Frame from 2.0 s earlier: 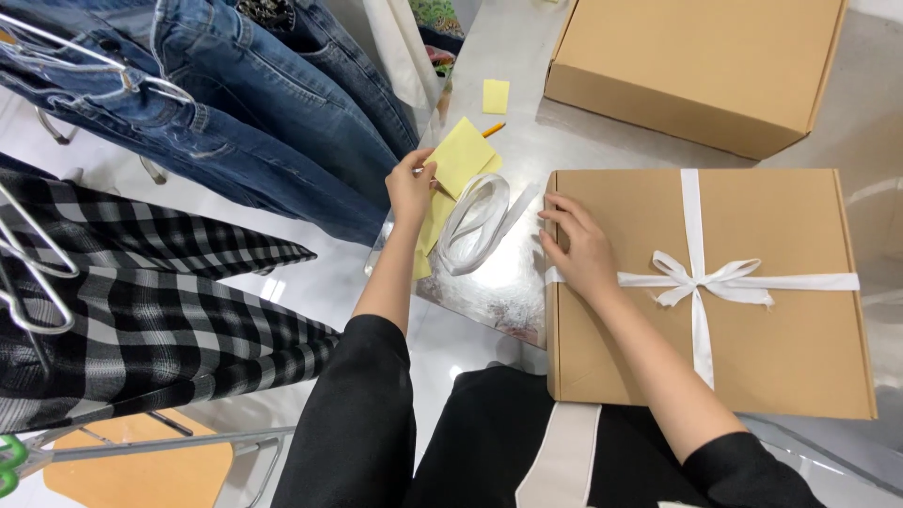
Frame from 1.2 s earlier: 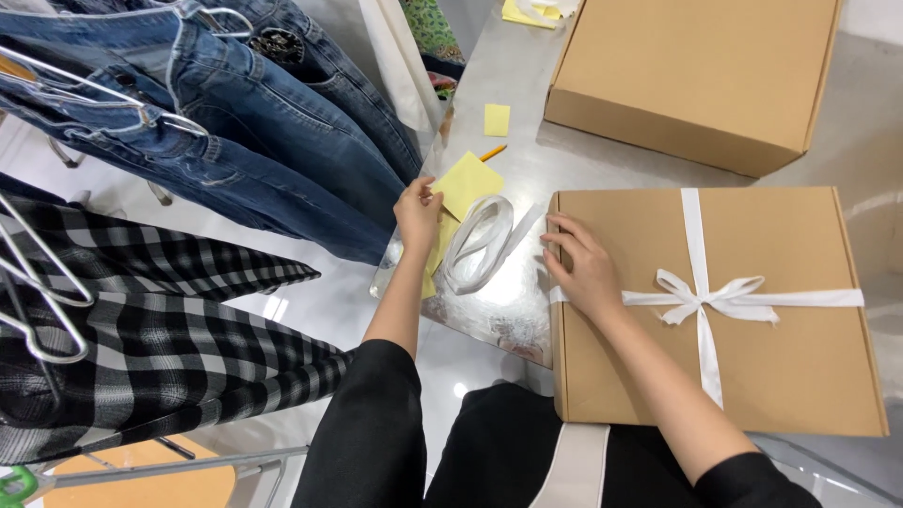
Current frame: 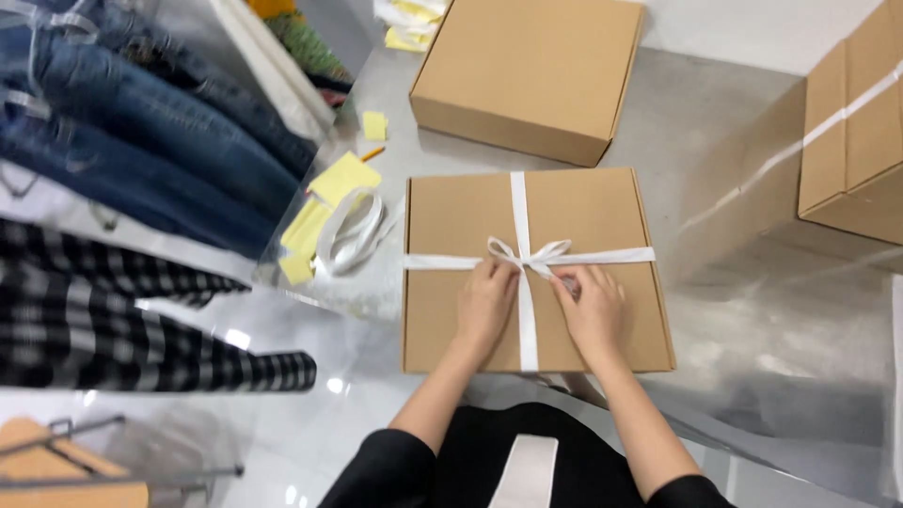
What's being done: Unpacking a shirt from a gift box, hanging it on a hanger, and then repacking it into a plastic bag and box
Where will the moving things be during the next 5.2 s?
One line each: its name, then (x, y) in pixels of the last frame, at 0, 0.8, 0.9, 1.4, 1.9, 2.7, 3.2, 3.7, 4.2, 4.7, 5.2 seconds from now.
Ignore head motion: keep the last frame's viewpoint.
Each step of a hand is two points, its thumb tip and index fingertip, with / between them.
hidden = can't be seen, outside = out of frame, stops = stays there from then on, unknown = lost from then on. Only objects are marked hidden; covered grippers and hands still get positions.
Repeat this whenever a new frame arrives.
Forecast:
brown cardboard gift box: (531, 271) (531, 271) (531, 271) (531, 271) (531, 271) (531, 271) (531, 271) (531, 271) (531, 271) (519, 279) (529, 290)
white ribbon: (525, 262) (533, 298) (535, 301) (515, 290) (500, 310) (520, 413) (572, 335) (564, 285) (591, 271) (521, 295) (525, 293)
left hand: (517, 279)/(517, 273) (427, 398)/(425, 396) (427, 402)/(424, 401) (458, 487)/(449, 468) outside (520, 470)/(511, 432) (488, 407)/(488, 379) (542, 282)/(523, 264) (583, 215)/(589, 224) (363, 188)/(370, 176) (420, 313)/(402, 298)
right hand: (549, 282)/(559, 278) (607, 282)/(611, 281) (626, 294)/(628, 293) (546, 414)/(550, 402) (487, 384)/(500, 374) (509, 504)/(531, 451) (738, 357)/(744, 348) (598, 286)/(589, 276) (607, 288)/(598, 284) (609, 318)/(609, 300) (625, 381)/(661, 370)

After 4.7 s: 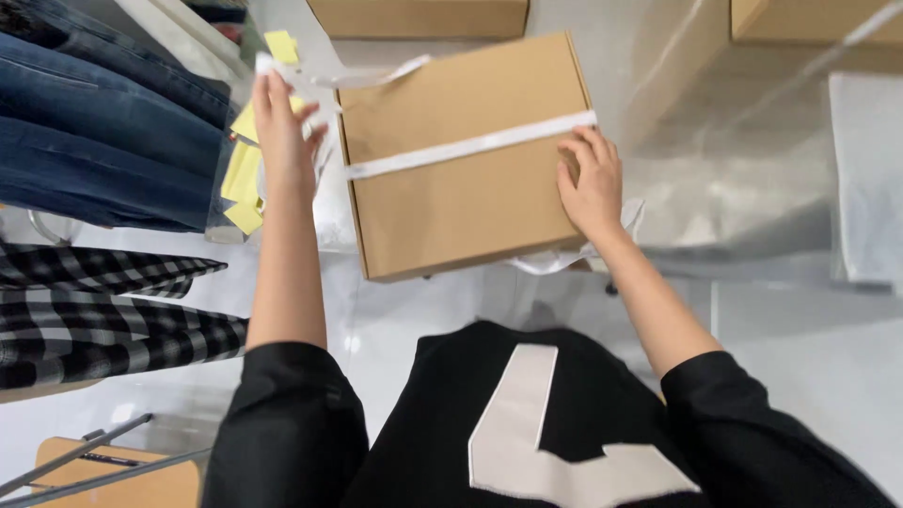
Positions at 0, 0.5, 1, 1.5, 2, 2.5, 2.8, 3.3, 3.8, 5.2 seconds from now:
brown cardboard gift box: (470, 155) (485, 163) (503, 164) (536, 184) (538, 201) (591, 215) (646, 173) (619, 114) (564, 137) hidden
white ribbon: (459, 147) (470, 155) (470, 155) (490, 164) (501, 149) (376, 236) (363, 223) (376, 285) (368, 451) outside
left hand: (268, 76)/(277, 70) (379, 214)/(361, 207) (408, 246)/(399, 247) (470, 180)/(460, 179) (501, 164)/(485, 155) (327, 139)/(340, 153) (280, 187)/(295, 193) (259, 346)/(271, 345) (280, 505)/(287, 495) outside
right hand: (563, 167)/(560, 149) (588, 222)/(619, 201) (593, 202)/(617, 216) (594, 221)/(613, 219) (616, 223)/(664, 201) (719, 215)/(699, 203) (778, 199)/(747, 168) (677, 178)/(686, 172) (576, 223)/(594, 211) outside

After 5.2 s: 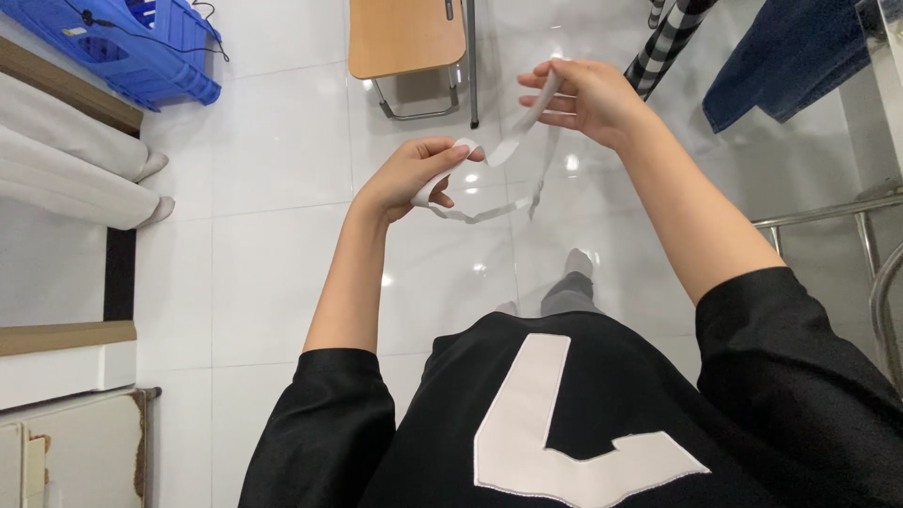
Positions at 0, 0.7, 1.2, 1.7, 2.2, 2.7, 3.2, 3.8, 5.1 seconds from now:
white ribbon: (494, 155) (512, 91) (549, 40) (554, 62) (548, 106) (571, 55) (613, 37) (584, 69) (626, 31)
left hand: (469, 148)/(482, 162) (488, 116)/(495, 139) (512, 35)/(523, 59) outside (582, 23)/(545, 32) outside outside/(657, 4) outside outside
right hand: (552, 62)/(540, 75) outside outside outside/(549, 8) (581, 19)/(575, 14) outside outside (655, 10)/(565, 44) (636, 20)/(613, 30)

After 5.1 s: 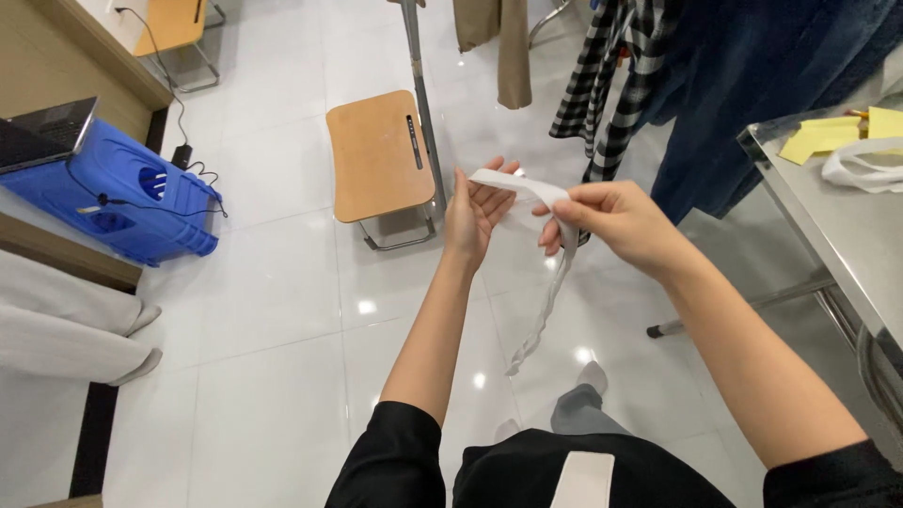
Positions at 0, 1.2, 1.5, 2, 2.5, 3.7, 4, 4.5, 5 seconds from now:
white ribbon: (550, 205) (607, 194) (563, 226) (510, 268) (478, 268) (488, 255) (547, 247) (699, 232) outside
left hand: (457, 165)/(501, 158) (635, 170)/(650, 197) (569, 163)/(595, 152) (496, 197)/(514, 177) (454, 197)/(475, 176) (427, 187)/(450, 173) (475, 215)/(526, 211) (666, 267)/(663, 283) (844, 241)/(826, 237)
right hand: (551, 208)/(537, 213) (614, 143)/(575, 171) (588, 217)/(536, 256) (519, 319)/(507, 321) (492, 334)/(480, 318) (509, 285)/(500, 300) (536, 214)/(518, 221) (733, 193)/(715, 192) outside

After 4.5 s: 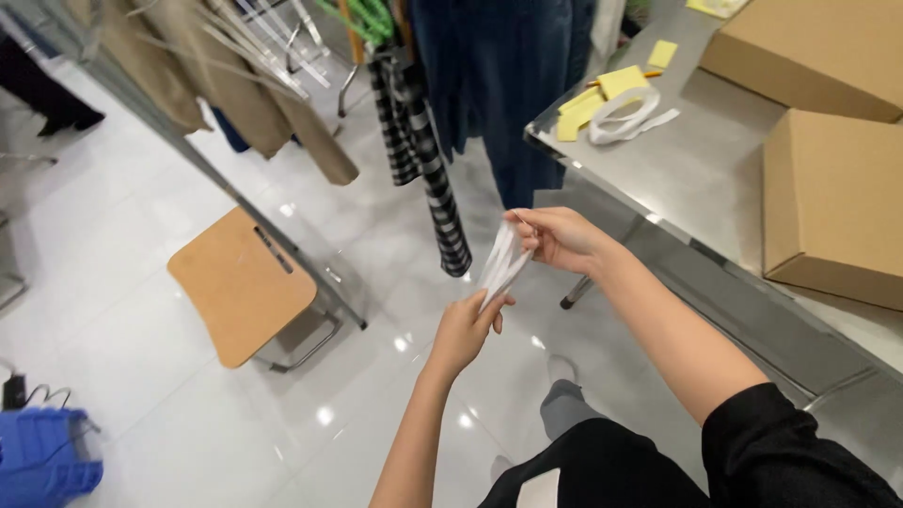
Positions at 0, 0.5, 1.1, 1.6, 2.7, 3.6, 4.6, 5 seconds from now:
brown cardboard gift box: (840, 205) (840, 205) (840, 205) (840, 205) (883, 239) outside outside outside
white ribbon: (505, 262) (636, 174) (632, 103) (630, 99) (637, 122) stops
left hand: (503, 297)/(510, 309) (619, 199)/(607, 201) (614, 137)/(620, 123) (614, 144)/(630, 104) (843, 194)/(799, 187) (876, 235)/(844, 231) (829, 231)/(834, 222) (875, 216)/(890, 196)
right hand: (517, 212)/(505, 217) (659, 158)/(659, 161) (654, 77)/(653, 71) (658, 73)/(661, 65) outside outside outside outside

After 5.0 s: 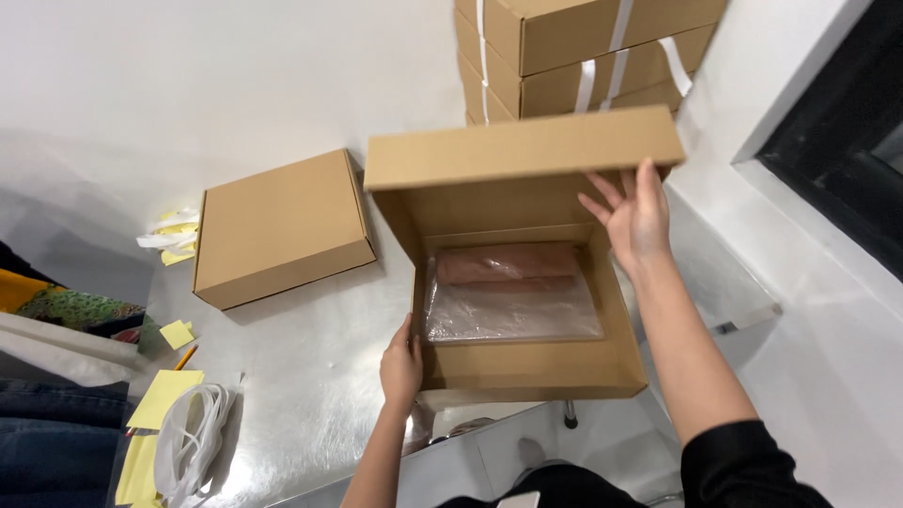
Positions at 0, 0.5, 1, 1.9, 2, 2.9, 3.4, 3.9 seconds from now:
brown cardboard gift box: (519, 275) (528, 294) (527, 318) stops
clear plastic bag with rolled pink shirt: (511, 292) (511, 292) (512, 297) (515, 253) (515, 267) (518, 382) (520, 412) (516, 429)
left hand: (417, 339)/(409, 316) (430, 342)/(436, 308) (442, 328)/(457, 294) (426, 245)/(408, 224) (427, 252)/(419, 233) (428, 469)/(425, 472) (437, 492)/outside (431, 501)/outside
right hand: (648, 154)/(633, 142) (569, 165)/(576, 142) (579, 356)/(559, 294) (607, 225)/(607, 212) (622, 235)/(619, 226) (613, 497)/(616, 494) (448, 502)/(455, 499) (435, 499)/outside

